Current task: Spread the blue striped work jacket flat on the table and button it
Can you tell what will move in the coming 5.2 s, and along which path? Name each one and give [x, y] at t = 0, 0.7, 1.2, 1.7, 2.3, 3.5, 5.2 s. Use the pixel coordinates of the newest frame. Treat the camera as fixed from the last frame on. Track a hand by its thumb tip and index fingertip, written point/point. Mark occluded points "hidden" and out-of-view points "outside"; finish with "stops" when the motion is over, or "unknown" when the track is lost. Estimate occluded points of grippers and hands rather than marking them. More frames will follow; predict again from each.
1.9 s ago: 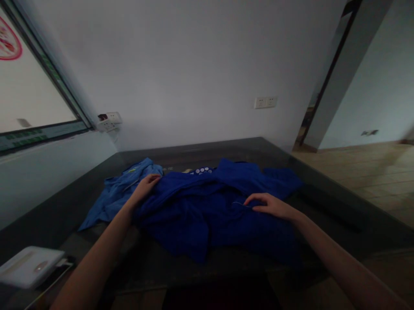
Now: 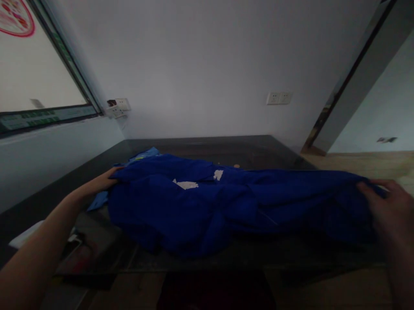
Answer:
dark blue work jacket with yellow stripes: [217, 207] [214, 210] [210, 210] [225, 206] [231, 209] [225, 199] hidden
left hand: [125, 181]/[128, 170] [198, 181]/[199, 169] [160, 147]/[166, 147] [75, 154]/[73, 152] [193, 171]/[191, 167] [189, 150]/[186, 140] unknown
right hand: [337, 186]/[323, 180] [227, 174]/[226, 168] [234, 173]/[232, 171] [266, 171]/[265, 170] [256, 167]/[255, 165] [239, 145]/[235, 138] unknown

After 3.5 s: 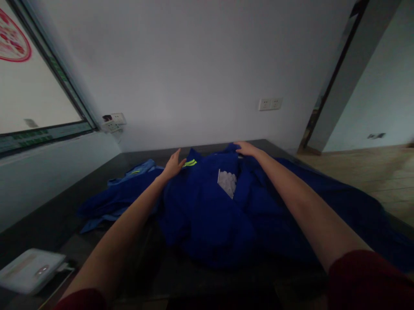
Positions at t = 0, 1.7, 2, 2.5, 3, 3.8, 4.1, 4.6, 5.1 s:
dark blue work jacket with yellow stripes: [226, 207] hidden [230, 236] [230, 226] [241, 225] [218, 221] [219, 224] [223, 222] [210, 221]

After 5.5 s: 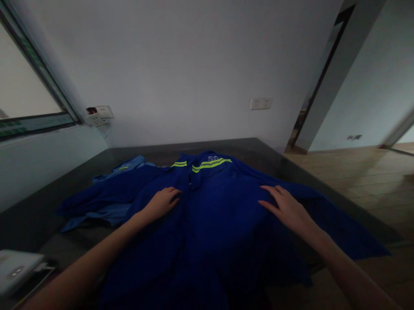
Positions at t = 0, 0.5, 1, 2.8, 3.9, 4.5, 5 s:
dark blue work jacket with yellow stripes: [204, 220] [211, 220] [211, 201] hidden [200, 207] [199, 207] [200, 203]
left hand: [178, 199]/[182, 194] [177, 201]/[180, 191] [182, 183]/[185, 176] unknown
right hand: [259, 202]/[258, 189] [265, 194]/[259, 190] [255, 178]/[251, 175] [278, 188]/[275, 186] [293, 234]/[289, 225] [223, 251]/[224, 238] [205, 227]/[191, 223]

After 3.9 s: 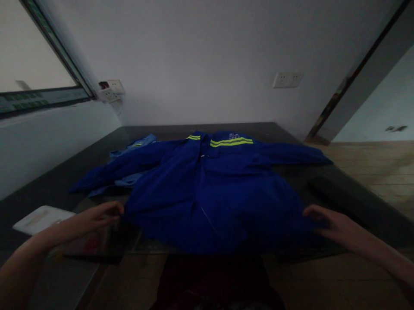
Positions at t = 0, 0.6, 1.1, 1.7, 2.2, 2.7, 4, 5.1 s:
dark blue work jacket with yellow stripes: [210, 188] [209, 188] [210, 184] [209, 193] [207, 188] [211, 189] [220, 191] [215, 192]
left hand: [120, 210]/[120, 206] [158, 221]/[156, 216] [145, 219]/[137, 220] [140, 212]/[140, 196] [147, 215]/[150, 204] [113, 260]/[126, 257] [226, 272]/[243, 272] [173, 181]/[169, 177]
right hand: [306, 225]/[303, 215] [231, 231]/[232, 219] [214, 207]/[202, 202] [177, 177]/[172, 181] [193, 149]/[185, 150] [230, 233]/[219, 235] [295, 207]/[294, 206] [263, 182]/[265, 180]

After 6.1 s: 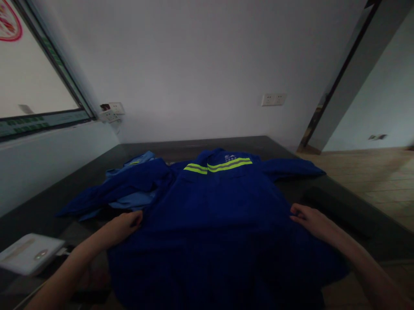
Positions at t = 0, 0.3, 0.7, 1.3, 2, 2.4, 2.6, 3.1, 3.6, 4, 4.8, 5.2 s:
right hand: [290, 218]/[293, 219] [295, 234]/[301, 233] [292, 220]/[301, 224] [205, 178]/[208, 176] [214, 182]/[211, 179] [215, 176]/[212, 174] [217, 173]/[214, 170] [213, 175]/[211, 173] [214, 177]/[211, 174] [214, 178]/[210, 174] [215, 174]/[212, 174] [214, 174]/[211, 175]

